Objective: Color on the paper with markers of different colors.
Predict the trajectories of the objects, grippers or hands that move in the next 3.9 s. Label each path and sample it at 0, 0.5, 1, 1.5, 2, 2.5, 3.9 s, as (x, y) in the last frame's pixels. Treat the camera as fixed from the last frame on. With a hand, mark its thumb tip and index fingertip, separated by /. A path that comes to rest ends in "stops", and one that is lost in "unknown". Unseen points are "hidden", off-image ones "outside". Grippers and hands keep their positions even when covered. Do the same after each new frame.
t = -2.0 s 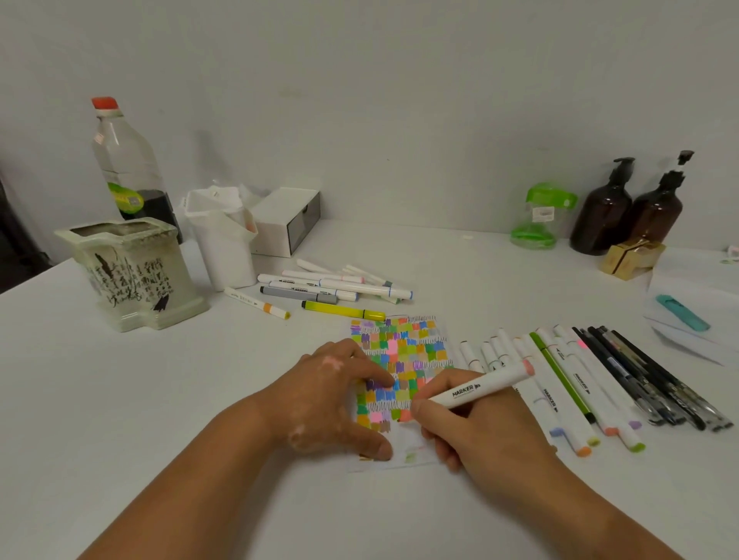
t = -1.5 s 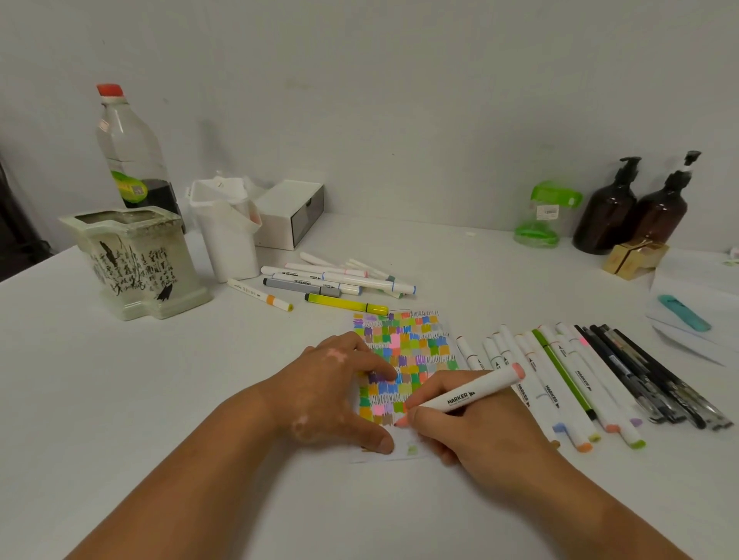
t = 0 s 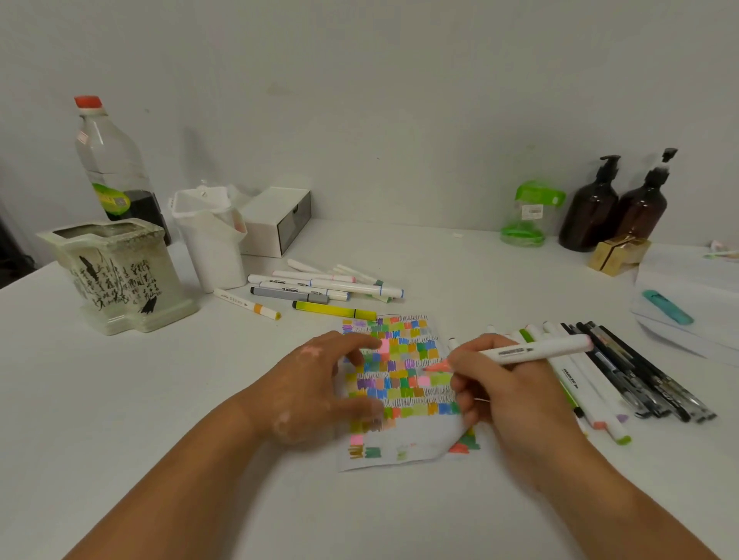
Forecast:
white marker with coral-pink tip: (516, 354) (535, 344) (478, 359) (468, 356) (435, 401) (479, 398) (481, 425)
yellow marker with black end: (335, 311) (335, 311) (335, 311) (335, 311) (335, 311) (335, 311) (448, 351)
left hand: (382, 404)/(383, 346) (374, 356)/(372, 341) (395, 366)/(411, 353) (393, 351)/(409, 348) (386, 349)/(396, 331) (347, 329)/(351, 335) (405, 380)/(405, 370)
right hand: (446, 361)/(453, 368) (463, 348)/(474, 343) (440, 361)/(437, 357) (432, 357)/(426, 352) (413, 398)/(421, 383) (459, 379)/(470, 361) (420, 368)/(419, 353)

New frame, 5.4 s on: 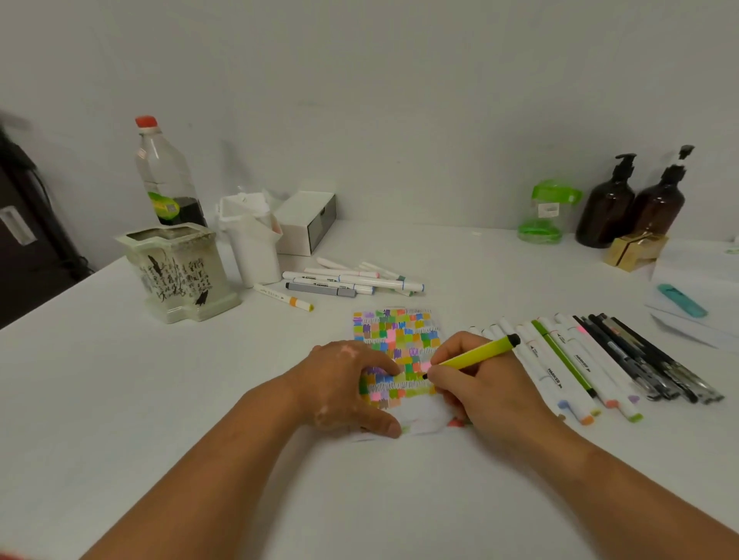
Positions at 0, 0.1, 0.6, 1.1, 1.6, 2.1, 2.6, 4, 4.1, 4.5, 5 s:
yellow marker with black end: (473, 356) (471, 378) (441, 470) (443, 475) (472, 467) (487, 503) (446, 518) (491, 397) (492, 392) (480, 381) (480, 381)
slim white marker with orange band: (284, 297) (284, 297) (284, 297) (284, 297) (284, 297) (284, 297) (284, 297) (284, 297) (284, 297) (293, 302) (348, 358)
left hand: (403, 427)/(400, 367) (398, 452)/(393, 384) (387, 515)/(378, 436) (387, 517)/(378, 437) (387, 505)/(375, 429) (327, 428)/(329, 403) (352, 457)/(367, 435) (331, 403)/(336, 400) (306, 368)/(318, 362) (281, 320)/(301, 298) (347, 318)/(363, 312)
right hand: (427, 374)/(431, 373) (422, 395)/(428, 397) (408, 463)/(405, 466) (408, 463)/(409, 470) (425, 438)/(428, 452) (444, 425)/(442, 423) (424, 447)/(418, 435) (469, 382)/(482, 380) (466, 377)/(478, 368) (461, 379)/(469, 370) (438, 383)/(438, 375)

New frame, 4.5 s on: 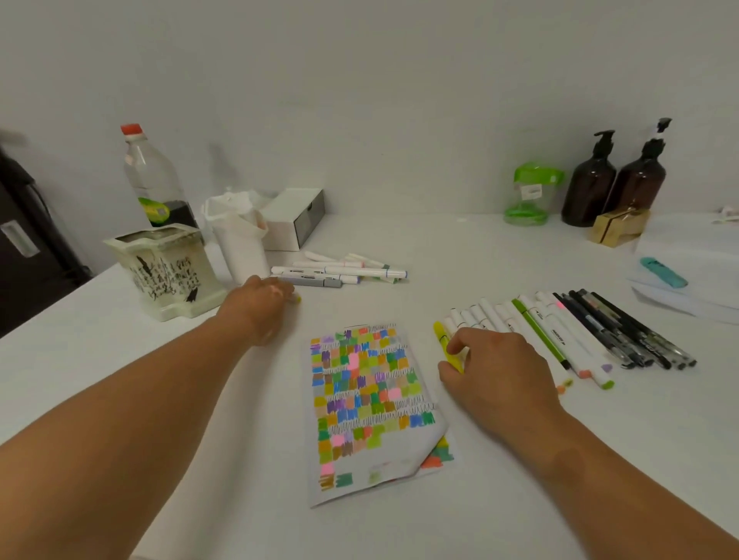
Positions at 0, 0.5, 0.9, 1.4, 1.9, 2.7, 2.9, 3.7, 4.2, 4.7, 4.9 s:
slim white marker with orange band: (283, 294) (327, 340) (370, 379) (392, 385) (430, 376) (417, 394) (417, 392) (441, 360) (422, 365) (384, 388) (377, 389)
left hand: (271, 312)/(290, 290) (324, 302)/(340, 296) (330, 368)/(332, 356) (370, 397)/(374, 399) (372, 457)/(364, 390) (370, 452)/(359, 388) (371, 452)/(360, 388) (303, 387)/(317, 379) (327, 391)/(338, 388) (333, 402)/(349, 395) (328, 399)/(342, 390)
right hand: (439, 356)/(448, 348) (410, 358)/(412, 351) (377, 398)/(382, 379) (386, 398)/(384, 383) (402, 386)/(387, 392) (389, 410)/(386, 413) (388, 407)/(387, 411) (406, 367)/(414, 374) (412, 370)/(402, 369) (371, 389)/(369, 386) (372, 391)/(363, 384)

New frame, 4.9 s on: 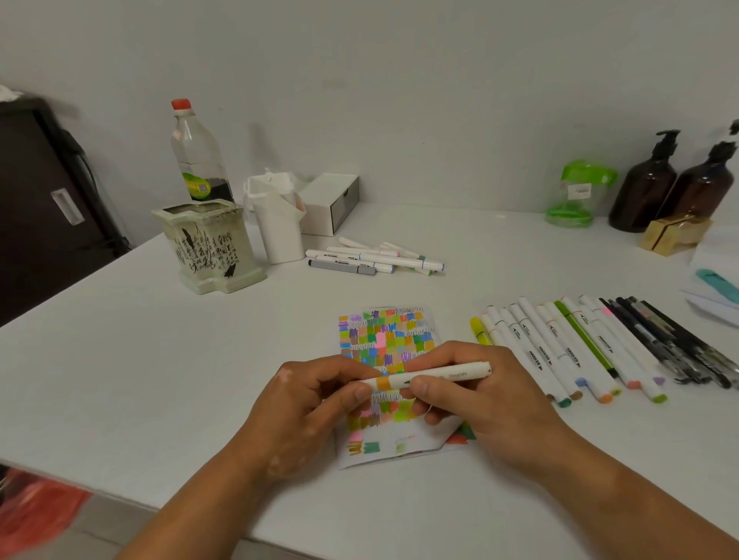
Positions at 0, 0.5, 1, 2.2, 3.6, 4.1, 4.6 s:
slim white marker with orange band: (425, 378) (392, 411) (454, 368) (451, 355) stops
white marker with blue tip: (404, 261) (404, 261) (404, 261) (410, 248) (447, 351) (492, 371) (484, 379)
left hand: (366, 383)/(380, 376) (369, 384)/(377, 358) (341, 352)/(340, 350) (349, 358)/(349, 355) (402, 406)/(397, 350) (411, 449)/(399, 374) (408, 446)/(397, 375)
right hand: (417, 379)/(406, 372) (403, 417)/(410, 406) (477, 370)/(502, 377) (430, 272)/(432, 265) (408, 363)/(417, 359) (432, 392)/(438, 396) (430, 398)/(430, 396)

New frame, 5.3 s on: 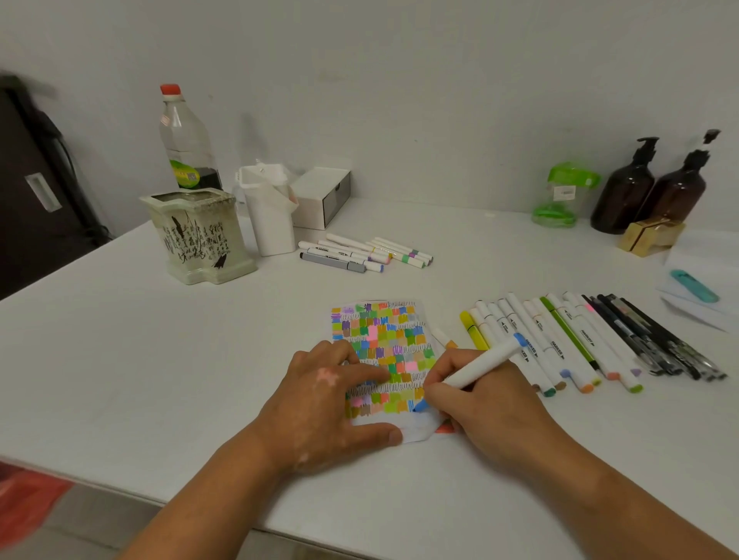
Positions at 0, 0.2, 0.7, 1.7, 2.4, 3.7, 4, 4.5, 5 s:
white marker with blue tip: (476, 368) (478, 368) (513, 339) (471, 359) (443, 370) (466, 357) (457, 354) stops
gray marker with black end: (333, 262) (333, 262) (333, 262) (333, 262) (333, 262) (333, 262) (333, 262) (329, 262) (367, 273)
left hand: (404, 433)/(390, 364) (404, 431)/(391, 365) (331, 361)/(354, 349) (378, 393)/(381, 365) (374, 381)/(384, 374) (339, 341)/(336, 343) (332, 340)/(327, 340) (326, 333)/(325, 332) (344, 350)/(340, 355)
right hand: (424, 391)/(425, 391) (427, 389)/(428, 388) (453, 348)/(462, 355) (422, 371)/(409, 361) (392, 382)/(388, 368) (462, 348)/(473, 342) (404, 284)/(402, 285) (350, 269)/(351, 270) (376, 291)/(372, 288)

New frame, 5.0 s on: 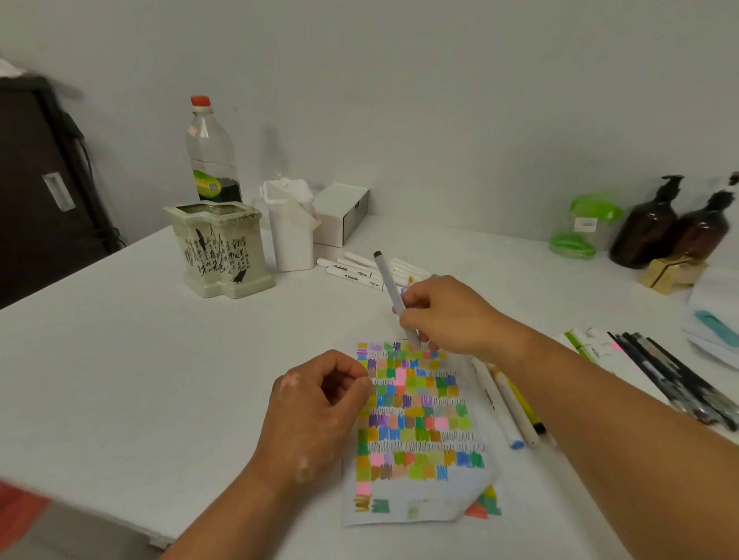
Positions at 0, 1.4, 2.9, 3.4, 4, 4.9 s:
gray marker with black end: (397, 300) (555, 461) (534, 461) (532, 375) (508, 391) (445, 429)
left hand: (372, 381)/(368, 386) (450, 513)/(437, 428) (451, 515)/(436, 430) (358, 397)/(383, 398) (397, 399)/(411, 386) (393, 398)/(407, 391)
right hand: (402, 317)/(397, 314) (479, 459)/(480, 467) (472, 468)/(479, 478) (464, 374)/(475, 379) (469, 382)/(462, 383) (432, 429)/(435, 419)

